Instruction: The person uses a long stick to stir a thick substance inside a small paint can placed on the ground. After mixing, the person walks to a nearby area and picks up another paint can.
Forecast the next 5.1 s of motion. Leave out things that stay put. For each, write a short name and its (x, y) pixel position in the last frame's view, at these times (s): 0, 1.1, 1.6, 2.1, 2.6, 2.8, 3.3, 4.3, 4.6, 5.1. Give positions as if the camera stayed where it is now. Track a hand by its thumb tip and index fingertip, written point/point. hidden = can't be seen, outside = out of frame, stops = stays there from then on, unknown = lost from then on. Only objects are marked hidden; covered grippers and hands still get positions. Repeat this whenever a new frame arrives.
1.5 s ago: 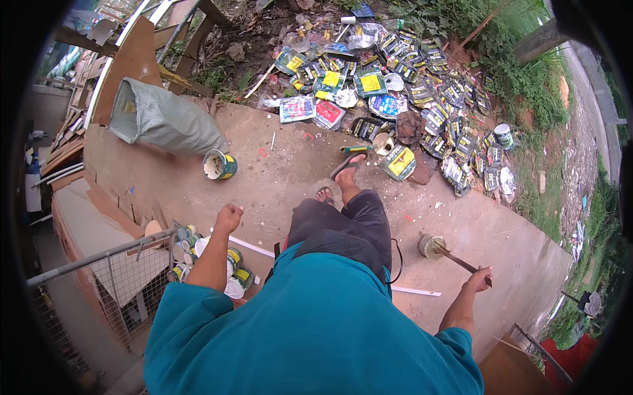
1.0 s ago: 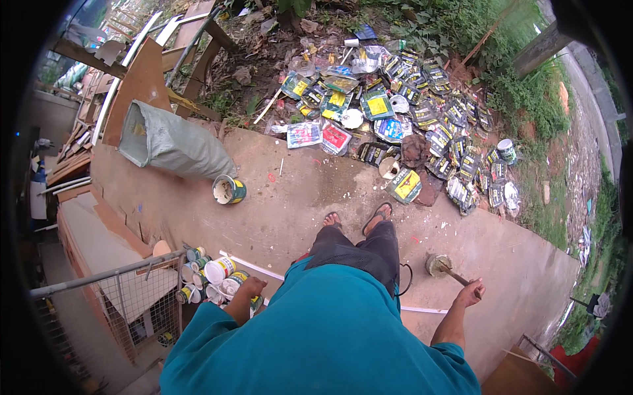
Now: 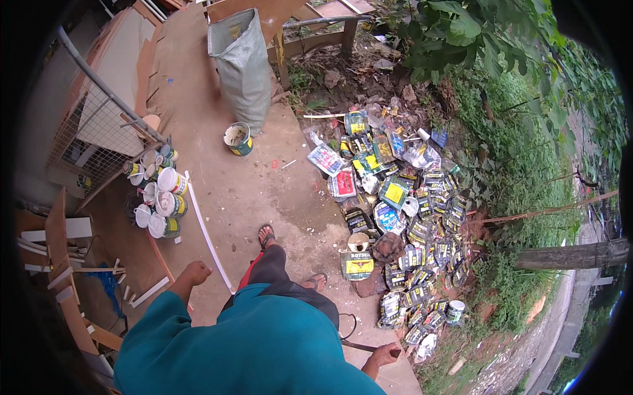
long wooden stick with can-shaped base: (362, 348) (272, 119) (254, 95) (272, 103) stops
left hand: (211, 271)/(205, 272) (199, 297)/(201, 304) (281, 283)/(289, 293) (264, 262)/(272, 271) (161, 263)/(168, 272) (169, 252)/(167, 257) (170, 202)/(170, 207) (157, 191)/(158, 194) (149, 175)/(147, 178) (177, 152)/(179, 151)
right hand: (397, 343)/(389, 348) (289, 94)/(293, 105) (253, 62)/(262, 66) (275, 77)/(283, 80) (284, 88)/(299, 89) (286, 106)/(303, 105) (248, 151)/(257, 162) (251, 175)/(252, 182) (232, 180)/(231, 185) (229, 268)/(230, 268)

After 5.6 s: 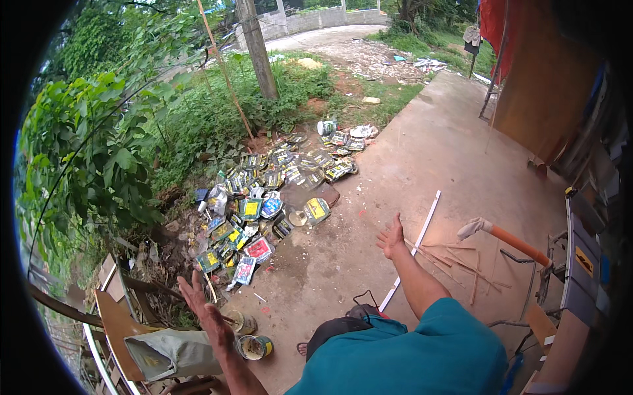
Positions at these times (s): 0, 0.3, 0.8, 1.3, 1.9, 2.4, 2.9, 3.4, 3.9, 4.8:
left hand: (213, 309)/(201, 280) (271, 308)/(257, 282) (275, 392)/(270, 390) (237, 375)/(239, 378) (355, 380)/(363, 382) outside outside outside outside unknown
right hand: (397, 213)/(385, 227) (257, 263)/(236, 290) (345, 302)/(354, 305) (312, 283)/(318, 286) (260, 279)/(266, 278) (227, 327)/(233, 324) (228, 371)/(231, 368) (195, 390)/(196, 387) (196, 386)/(195, 384) outside

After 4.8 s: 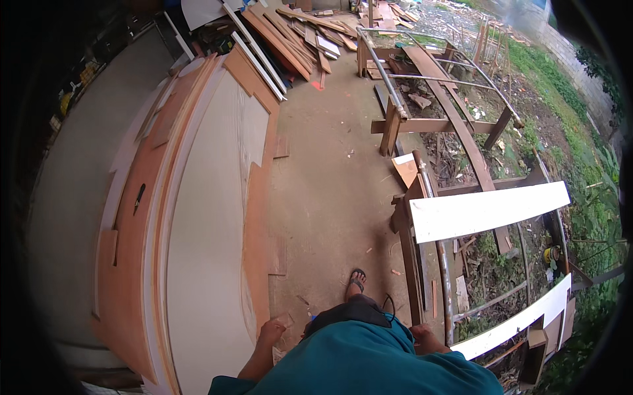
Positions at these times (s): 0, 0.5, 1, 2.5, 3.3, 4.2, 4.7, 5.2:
left hand: (286, 328)/(282, 326) (292, 280)/(290, 280) (258, 137)/(257, 139) (285, 64)/(284, 65) (308, 48)/(306, 50) (299, 29)/(298, 30) (317, 28)/(316, 29) (333, 20)/(331, 21)
right hand: (407, 331)/(408, 334) (409, 218)/(409, 224) (376, 200)/(376, 204) (349, 93)/(348, 96) (382, 46)/(381, 49) (359, 40)/(360, 44) (367, 39)/(367, 43) (374, 31)/(373, 33)

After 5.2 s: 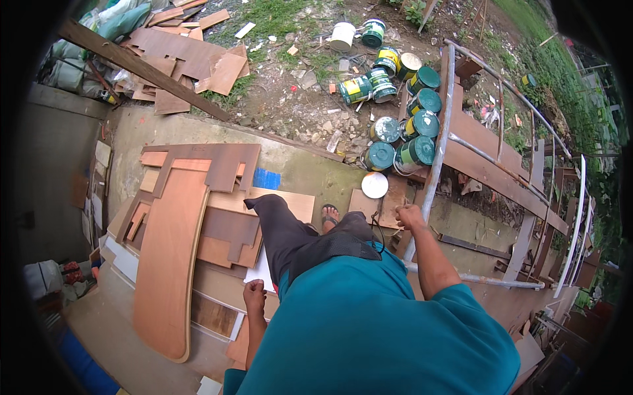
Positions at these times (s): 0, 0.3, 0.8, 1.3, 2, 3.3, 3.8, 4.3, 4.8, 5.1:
green and yellow paint can with stained cream lid: (408, 66) (408, 66) (408, 66) (408, 66) (408, 66) (415, 64) (390, 15) outside (376, 19) (379, 16)
left hand: (261, 281)/(260, 283) (251, 246)/(249, 248) (197, 123)/(197, 128) (222, 125)/(220, 127) (332, 31)/(330, 31) (353, 25)/(355, 24) outside/(362, 7) outside outside outside
right hand: (397, 208)/(397, 212) (410, 235)/(411, 242) (362, 159)/(362, 168) (341, 163)/(339, 169) (418, 108)/(415, 112) (407, 54)/(429, 64) (400, 20)/(393, 29) (393, 15)/(388, 13) (388, 43)/(381, 41) (389, 37)/(385, 34)

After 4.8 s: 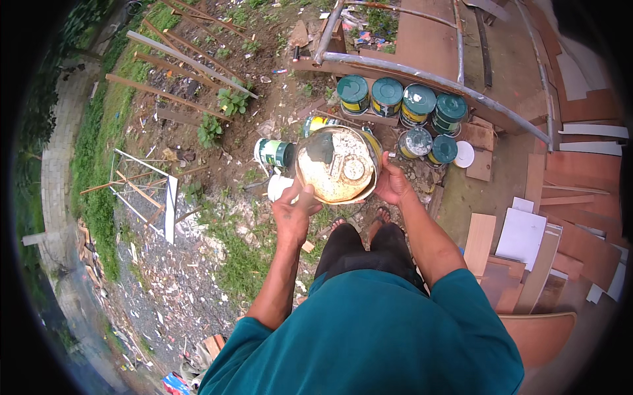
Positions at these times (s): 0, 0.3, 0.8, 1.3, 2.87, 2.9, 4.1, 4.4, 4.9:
green and yellow paint can with stained cream lid: (338, 164) (344, 164) (362, 168) (429, 187) (595, 174) (597, 174) (591, 137) (588, 114) (578, 72)
left hand: (311, 186)/(305, 176) (311, 191)/(302, 171) (347, 199)/(345, 185) (391, 161)/(389, 163) (446, 104)/(434, 127) (431, 126)/(420, 152) (525, 103)/(522, 103) (519, 33)/(518, 34) (527, 29)/(528, 32)
right hand: (389, 152)/(366, 157) (393, 152)/(368, 153) (410, 167)/(383, 154) (493, 215)/(452, 180) (608, 187)/(600, 179) (612, 189)/(605, 180) (595, 127)/(595, 135) (587, 102)/(587, 110) (579, 64)/(579, 70)

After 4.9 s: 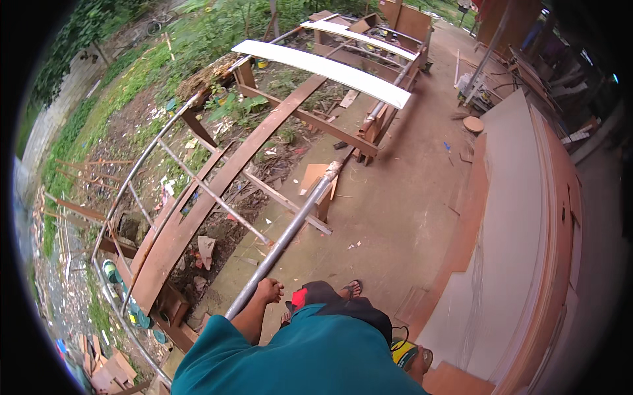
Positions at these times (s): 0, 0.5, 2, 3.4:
green and yellow paint can with stained cream lid: (407, 355) (467, 272) (475, 68) (435, 36)
left hand: (280, 286)/(283, 288) (316, 223)/(316, 227) (451, 47)/(440, 46) (438, 30)/(437, 33)
right hand: (422, 345)/(421, 348) (474, 261)/(482, 275) (490, 68)/(484, 72) (444, 38)/(442, 40)

